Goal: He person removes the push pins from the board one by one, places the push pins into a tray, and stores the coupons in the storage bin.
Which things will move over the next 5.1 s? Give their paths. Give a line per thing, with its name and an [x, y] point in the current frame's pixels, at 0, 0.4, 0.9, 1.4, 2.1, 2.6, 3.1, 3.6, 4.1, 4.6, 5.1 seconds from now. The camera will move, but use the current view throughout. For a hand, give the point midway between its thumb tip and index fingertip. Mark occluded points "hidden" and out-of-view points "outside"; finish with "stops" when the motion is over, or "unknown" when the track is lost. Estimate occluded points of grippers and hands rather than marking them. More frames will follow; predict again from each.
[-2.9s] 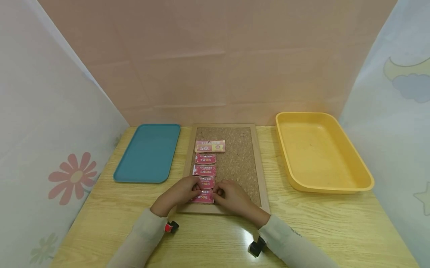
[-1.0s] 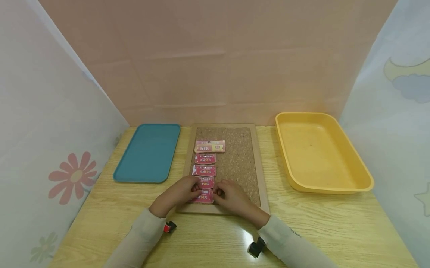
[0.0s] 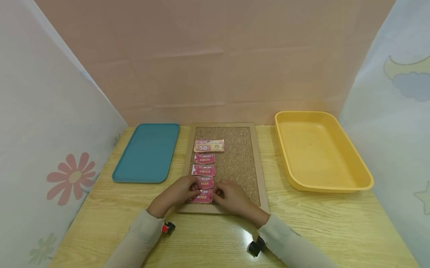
pink coupon: [201, 197] [201, 197] [201, 197] [202, 196] [210, 193] [221, 187] [236, 175] [261, 165] [284, 155] [297, 150] [305, 149]
silver push pin: [201, 191] [201, 191] [201, 190] [202, 190] [194, 183] [187, 178] [176, 171] [164, 165] [161, 161] [159, 161] [155, 163]
left hand: [203, 193] [203, 194] [203, 193] [203, 193] [197, 185] [189, 179] [178, 174] [166, 169] [162, 164] [159, 163] [156, 165]
right hand: [215, 198] [215, 198] [216, 198] [216, 197] [227, 196] [239, 189] [256, 177] [283, 168] [306, 161] [320, 155] [330, 156]

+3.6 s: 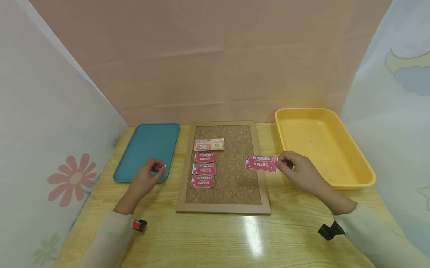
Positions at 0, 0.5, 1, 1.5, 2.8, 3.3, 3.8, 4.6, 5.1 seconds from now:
pink coupon: [261, 163] [284, 153] [297, 147] [305, 147] [306, 154] [305, 155] [306, 156] [302, 167] [302, 167]
silver push pin: [165, 165] [162, 161] [159, 161] [156, 163] [155, 167] [155, 168] [155, 169] hidden hidden
left hand: [166, 168] [162, 164] [159, 163] [156, 165] [155, 169] [155, 171] [155, 171] [158, 168] [163, 163]
right hand: [283, 167] [306, 158] [320, 153] [330, 153] [327, 159] [325, 160] [326, 161] [319, 152] [294, 150]

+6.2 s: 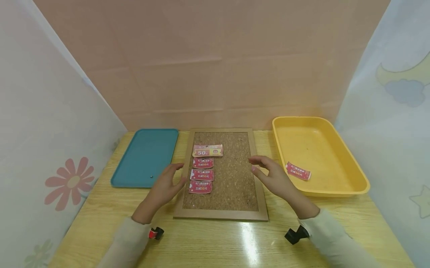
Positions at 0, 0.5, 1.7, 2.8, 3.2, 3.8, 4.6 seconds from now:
left hand: [187, 173] [194, 175] [205, 179] [209, 183] [208, 185] [206, 186] [205, 186]
right hand: [254, 165] [245, 167] [223, 176] [214, 179] [214, 182] stops

